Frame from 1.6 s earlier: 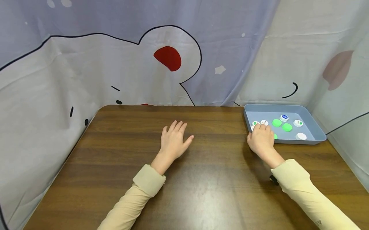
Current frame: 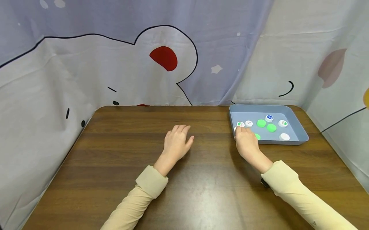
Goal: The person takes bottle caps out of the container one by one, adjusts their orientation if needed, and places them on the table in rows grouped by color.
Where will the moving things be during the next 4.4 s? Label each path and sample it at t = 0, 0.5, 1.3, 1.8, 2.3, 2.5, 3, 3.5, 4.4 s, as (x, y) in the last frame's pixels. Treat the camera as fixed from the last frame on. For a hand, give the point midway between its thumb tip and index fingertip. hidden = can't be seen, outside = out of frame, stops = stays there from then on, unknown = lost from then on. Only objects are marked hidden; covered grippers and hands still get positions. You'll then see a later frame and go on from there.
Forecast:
blue-gray plastic tray: (268, 125) (255, 126) (239, 129) (233, 131) (231, 132) (230, 131) (225, 131) (219, 130) (209, 127)
left hand: (189, 131) (189, 131) (192, 125) (192, 124) (193, 126) (192, 126) (188, 127) (183, 128) (174, 125)
right hand: (234, 135) (221, 139) (205, 144) (199, 147) (197, 146) (196, 146) (193, 144) (208, 141) (223, 138)

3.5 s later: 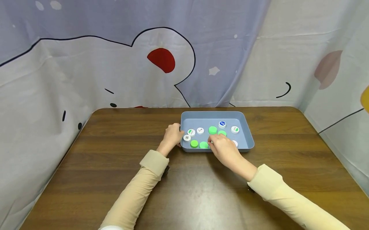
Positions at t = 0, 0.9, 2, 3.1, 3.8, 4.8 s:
blue-gray plastic tray: (217, 131) (207, 128) stops
white bottle cap with blue top: (222, 124) (222, 124) (222, 124) (222, 124) (208, 119) (208, 119)
left hand: (181, 130) (172, 126) stops
right hand: (206, 143) (222, 139) (222, 122) (212, 117) (210, 121) (209, 121)

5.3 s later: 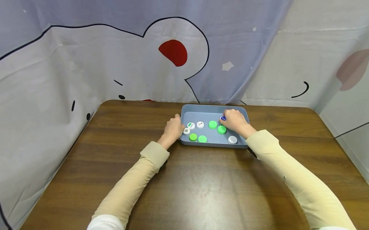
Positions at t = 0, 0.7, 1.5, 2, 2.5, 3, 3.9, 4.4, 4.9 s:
white bottle cap with blue top: (223, 119) (222, 116) (211, 119) (205, 124) (198, 130) (192, 138) (186, 149) (186, 151) (184, 153)
right hand: (219, 119) (217, 116) (208, 120) (201, 124) (194, 131) (188, 137) (184, 149) (185, 152) (183, 154)

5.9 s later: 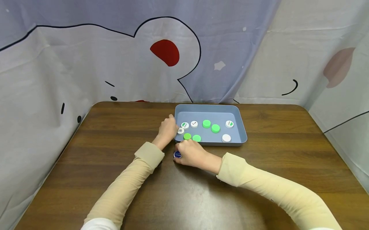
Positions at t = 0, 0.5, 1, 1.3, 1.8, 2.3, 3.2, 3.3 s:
right hand: (176, 155) (175, 155) (176, 148) (178, 144) (183, 136) (192, 128) (210, 124) (210, 124)

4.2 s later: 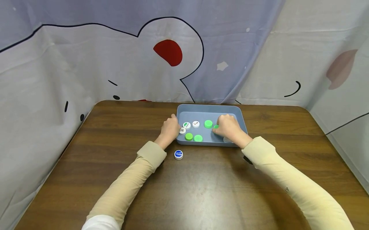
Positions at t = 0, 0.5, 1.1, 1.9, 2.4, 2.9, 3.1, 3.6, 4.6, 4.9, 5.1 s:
green bottle cap: (216, 128) (217, 128) (216, 128) (212, 126) (205, 126) (196, 132) (194, 135) (186, 143) (178, 163) (176, 167) (176, 169)
right hand: (215, 128) (215, 129) (215, 130) (208, 126) (201, 127) (192, 133) (190, 135) (183, 143) (175, 163) (175, 168) (174, 170)

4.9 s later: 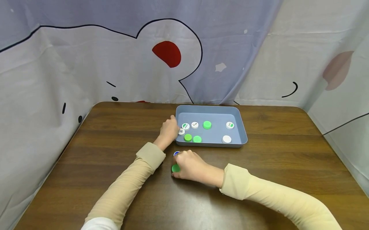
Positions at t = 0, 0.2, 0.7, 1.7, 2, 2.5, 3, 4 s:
right hand: (174, 169) (173, 171) (174, 171) (172, 166) (173, 162) (179, 155) (186, 140) (197, 125)

